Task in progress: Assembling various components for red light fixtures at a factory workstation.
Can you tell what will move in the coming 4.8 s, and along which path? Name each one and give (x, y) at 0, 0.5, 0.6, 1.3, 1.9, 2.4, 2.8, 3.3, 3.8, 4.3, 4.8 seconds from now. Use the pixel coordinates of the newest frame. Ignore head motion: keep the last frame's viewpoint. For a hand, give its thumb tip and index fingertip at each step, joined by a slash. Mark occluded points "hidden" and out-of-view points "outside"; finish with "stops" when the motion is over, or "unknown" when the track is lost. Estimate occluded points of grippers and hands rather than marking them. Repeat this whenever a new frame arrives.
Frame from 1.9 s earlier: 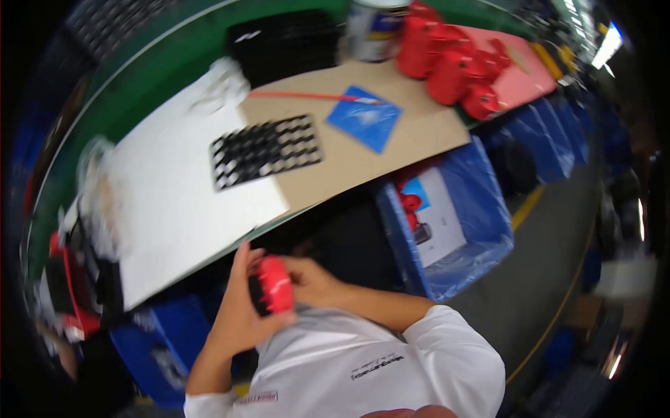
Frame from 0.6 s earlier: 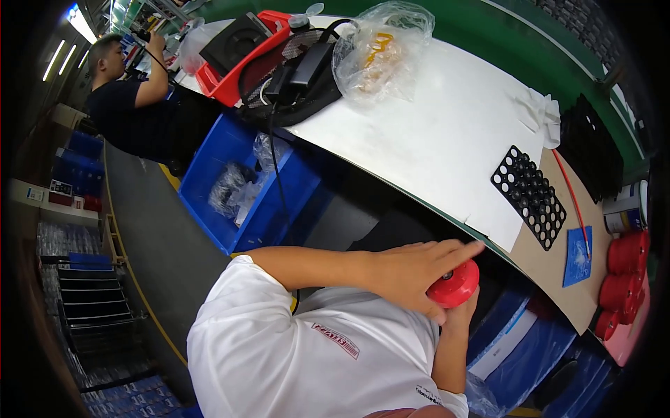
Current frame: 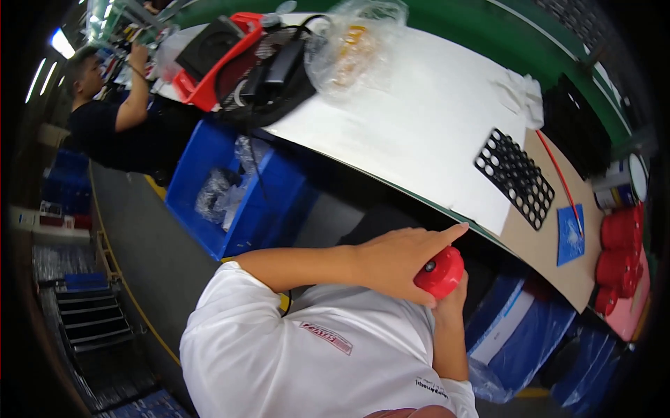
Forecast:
red round housing with black insert: (441, 272) (436, 276) (438, 276) (470, 273) (614, 309) (611, 298) stops
red round housing with center hole: hidden hidden hidden (503, 312) (503, 312) (503, 312) (487, 303) (491, 317) (520, 318) (518, 319) (498, 303)
left hand: (428, 302)/(459, 230) (412, 301)/(462, 238) (410, 302)/(466, 243) (467, 242)/(481, 248) (444, 268)/(450, 260) (440, 252)/(443, 253) (433, 255)/(435, 257) (433, 257)/(436, 259) (439, 319)/(456, 315) (452, 281)/(464, 275) (467, 295)/(465, 295)
right hand: (438, 267)/(434, 251) (435, 268)/(426, 256) (435, 267)/(426, 257) (434, 297)/(495, 259) (606, 303)/(613, 323) (603, 295)/(612, 313) (481, 306)/(486, 306) (479, 314)/(478, 318) (513, 323)/(508, 326) (511, 332)/(505, 333) (485, 332)/(487, 327)

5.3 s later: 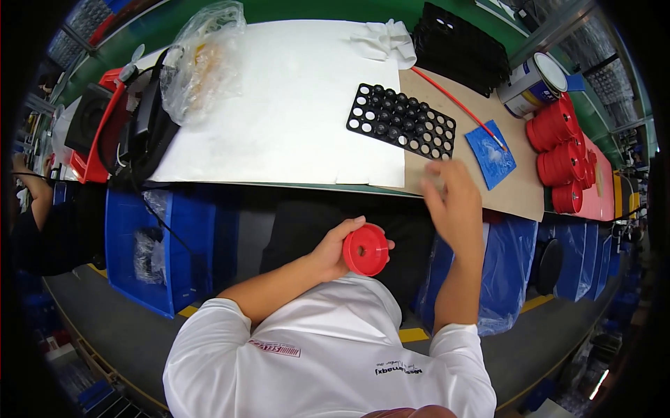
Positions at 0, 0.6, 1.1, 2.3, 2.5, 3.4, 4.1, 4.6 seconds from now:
red round housing with center hole: (365, 250) (357, 256) (352, 237) (355, 237) (349, 250) (329, 251) (319, 260) hidden
small black cylindrical component: hidden (429, 135) (374, 228) hidden hidden hidden hidden (408, 259)
left hand: (362, 218)/(384, 233) (351, 227)/(377, 239) (340, 206)/(373, 222) (364, 252)/(365, 212) (358, 283)/(369, 228) (327, 293)/(367, 212) (346, 307)/(346, 198) (365, 219)/(371, 209)
right hand: (425, 187)/(431, 176) (423, 136)/(433, 129) (384, 234)/(386, 218) (356, 251)/(360, 243) (352, 244)/(343, 245) (340, 248)/(326, 239) (335, 251)/(335, 250) (413, 260)/(410, 257)

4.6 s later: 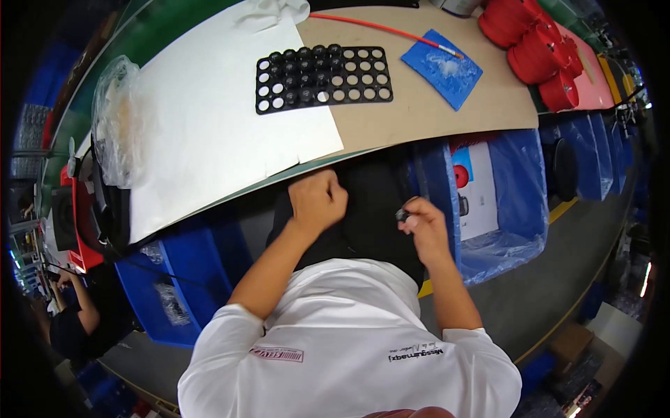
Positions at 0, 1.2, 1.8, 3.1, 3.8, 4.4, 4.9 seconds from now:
red round housing with center hole: hidden hidden hidden hidden hidden (323, 237) (307, 185)
small black cylindrical component: (402, 215) (378, 210) (330, 202) (321, 224) (334, 218) (322, 237) (311, 233)
left hand: (344, 186)/(345, 173) (316, 219)/(317, 211) (274, 223)/(272, 224) (284, 292)/(280, 290) (324, 206)/(322, 204) (319, 235)/(312, 220) (306, 193)/(303, 179)
right hand: (406, 215)/(404, 212) (383, 215)/(380, 211) (332, 204)/(333, 204) (318, 223)/(325, 223) (332, 221)/(337, 218) (325, 239)/(325, 236) (314, 244)/(311, 226)

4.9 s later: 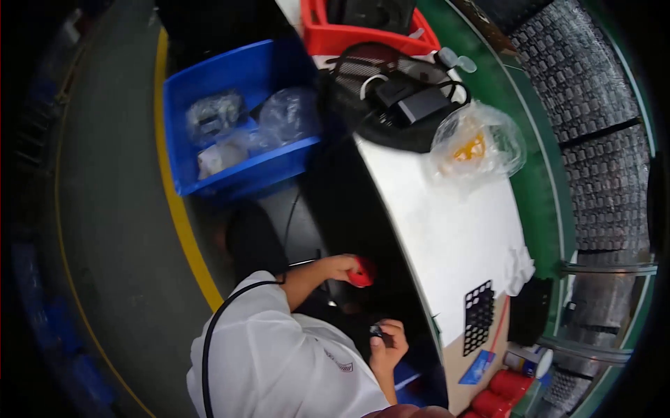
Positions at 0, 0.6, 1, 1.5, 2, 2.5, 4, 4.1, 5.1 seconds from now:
red round housing with center hole: (361, 273) (377, 318) (409, 343) (385, 355) (408, 346) outside (468, 241) stops
small black cylindrical component: (376, 331) (377, 351) (405, 351) (401, 361) (398, 373) (413, 375) (469, 350) (469, 349) (469, 344)
left hand: (355, 274)/(365, 268) (394, 294)/(393, 320) (423, 331)/(421, 340) (401, 344)/(398, 351) (426, 331)/(425, 326) outside (291, 290)/(304, 282) (270, 290)/(281, 281) (453, 340)/(470, 341)
right hand: (372, 338)/(379, 328) (371, 355)/(386, 351) (396, 356)/(412, 357) (375, 363)/(390, 362) (390, 375)/(405, 378) (405, 377)/(424, 383) (467, 357)/(465, 349) (466, 357)/(465, 349) (465, 353)/(466, 340)

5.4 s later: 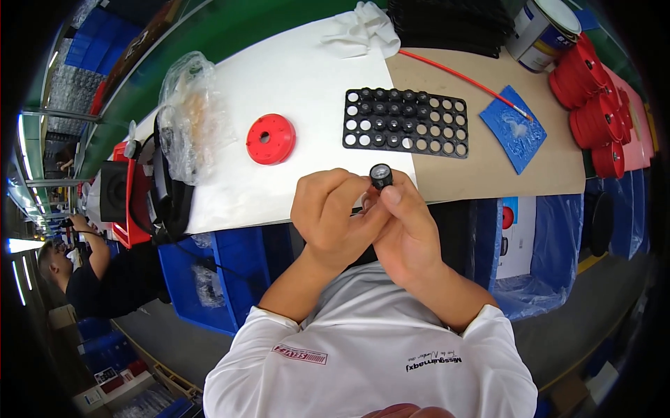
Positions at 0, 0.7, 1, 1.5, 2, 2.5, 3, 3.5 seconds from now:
small black cylindrical component: (381, 176) (332, 165) (319, 165) (341, 168) (378, 187) (378, 194) (385, 199) (365, 179)
left hand: (377, 186)/(366, 179) (332, 172)/(310, 171) (326, 169)/(304, 167) (345, 186)/(330, 166) (372, 205)/(362, 179) (375, 212)/(367, 185) (378, 217)/(372, 189) (362, 196)/(354, 171)
right hand: (389, 188)/(377, 174) (337, 179)/(343, 178) (326, 181)/(326, 174) (364, 199)/(366, 161) (392, 211)/(412, 158) (390, 210)/(405, 164) (394, 212)/(405, 167) (477, 76)/(479, 74)

